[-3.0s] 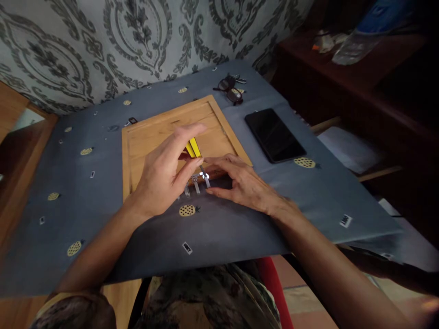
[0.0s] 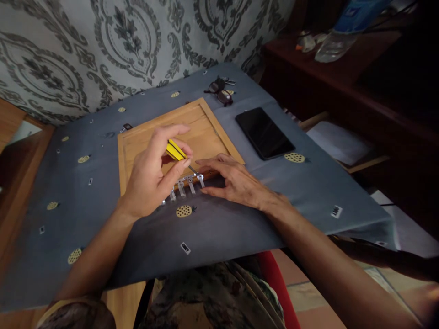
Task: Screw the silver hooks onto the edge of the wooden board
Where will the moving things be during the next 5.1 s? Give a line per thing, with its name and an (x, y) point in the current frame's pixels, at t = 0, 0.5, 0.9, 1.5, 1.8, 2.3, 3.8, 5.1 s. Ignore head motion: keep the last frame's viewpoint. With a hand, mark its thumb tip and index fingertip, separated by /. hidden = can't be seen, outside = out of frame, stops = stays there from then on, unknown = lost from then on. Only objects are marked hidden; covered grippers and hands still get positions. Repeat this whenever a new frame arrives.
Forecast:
yellow and black screwdriver: (180, 155) (184, 158) (189, 162) (194, 162) (190, 159) (178, 154) (188, 159) (188, 160)
left hand: (188, 161)/(188, 130) (191, 165)/(195, 137) (195, 164)/(199, 148) (198, 166)/(201, 145) (188, 165)/(200, 141) (184, 159)/(186, 133) (192, 163)/(196, 137) (192, 163)/(197, 143)
right hand: (202, 189)/(193, 164) (203, 189)/(194, 166) (202, 189)/(194, 164) (203, 189)/(193, 164) (203, 189)/(193, 165) (203, 189)/(193, 163) (203, 189)/(193, 165) (201, 189)/(196, 176)

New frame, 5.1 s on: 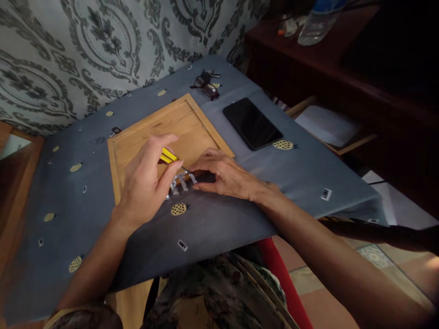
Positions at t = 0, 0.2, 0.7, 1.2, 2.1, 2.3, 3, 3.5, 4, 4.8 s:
yellow and black screwdriver: (172, 159) (167, 157) (167, 156) (170, 157) (179, 150) (179, 151) (167, 154) (169, 154) (169, 154) (173, 150)
left hand: (178, 161)/(179, 141) (172, 159)/(170, 135) (173, 158)/(172, 136) (175, 158)/(175, 139) (178, 155)/(188, 138) (179, 154)/(189, 136) (172, 155)/(170, 137) (174, 156)/(172, 139) (173, 156)/(172, 139) (178, 153)/(175, 133)
right hand: (193, 186)/(187, 174) (194, 186)/(186, 171) (194, 186)/(183, 163) stops

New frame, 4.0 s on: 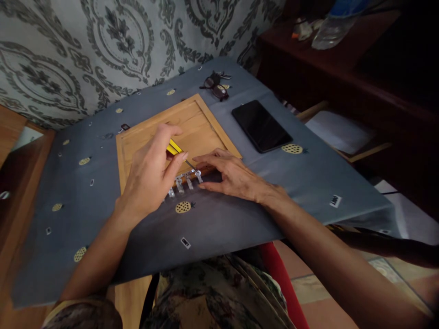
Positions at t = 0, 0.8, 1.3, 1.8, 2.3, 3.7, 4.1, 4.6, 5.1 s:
yellow and black screwdriver: (178, 152) (182, 148) (180, 145) (190, 146) (184, 146) (168, 155) (169, 155) (174, 155) (186, 150)
left hand: (182, 154)/(182, 137) (187, 151)/(186, 131) (183, 151)/(182, 133) (188, 152)/(199, 133) (188, 150)/(193, 133) (172, 157)/(172, 141) (173, 158)/(174, 142) (177, 156)/(180, 141) (192, 152)/(194, 141)

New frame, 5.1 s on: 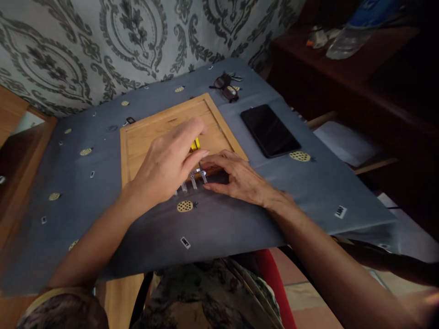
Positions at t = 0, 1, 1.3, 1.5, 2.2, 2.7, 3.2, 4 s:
yellow and black screwdriver: (196, 147) (200, 144) (194, 145) (184, 138) (187, 148) (191, 146) (193, 145) (180, 147)
left hand: (202, 151)/(205, 139) (206, 148)/(212, 139) (198, 149)/(215, 130) (194, 143)/(184, 87) (191, 154)/(193, 132) (197, 149)/(199, 135) (194, 149)/(206, 133) (184, 149)/(190, 127)

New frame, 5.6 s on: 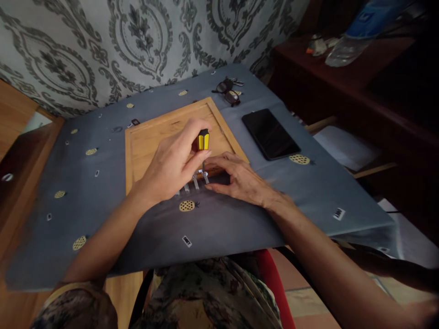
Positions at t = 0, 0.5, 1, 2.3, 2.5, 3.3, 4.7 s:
yellow and black screwdriver: (204, 146) (202, 147) (199, 144) (199, 150) (199, 150) (181, 142) (193, 147)
left hand: (203, 152)/(212, 133) (203, 150)/(210, 134) (198, 151)/(215, 130) (197, 153)/(219, 133) (198, 154)/(220, 135) (184, 146)/(191, 123) (198, 151)/(205, 134)

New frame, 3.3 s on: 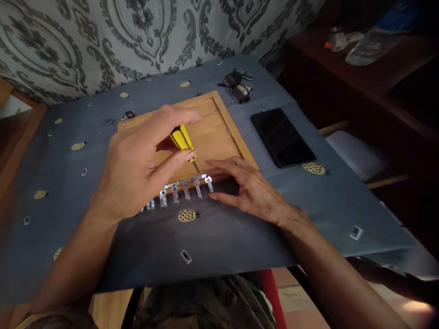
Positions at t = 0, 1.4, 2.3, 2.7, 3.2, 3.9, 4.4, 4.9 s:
yellow and black screwdriver: (186, 146) (201, 153) (210, 150) (216, 147) (220, 147) (194, 153) stops
left hand: (190, 152)/(201, 122) (206, 158)/(217, 138) (217, 153)/(227, 130) (218, 151)/(234, 125) (220, 151)/(248, 131) (199, 155)/(211, 135) (201, 157)/(214, 140) (203, 159)/(212, 137)
right hand: (210, 193)/(204, 161) (211, 194)/(203, 165) (210, 194)/(203, 167) (210, 194)/(204, 171) (211, 194)/(203, 171) (211, 194)/(203, 164) stops

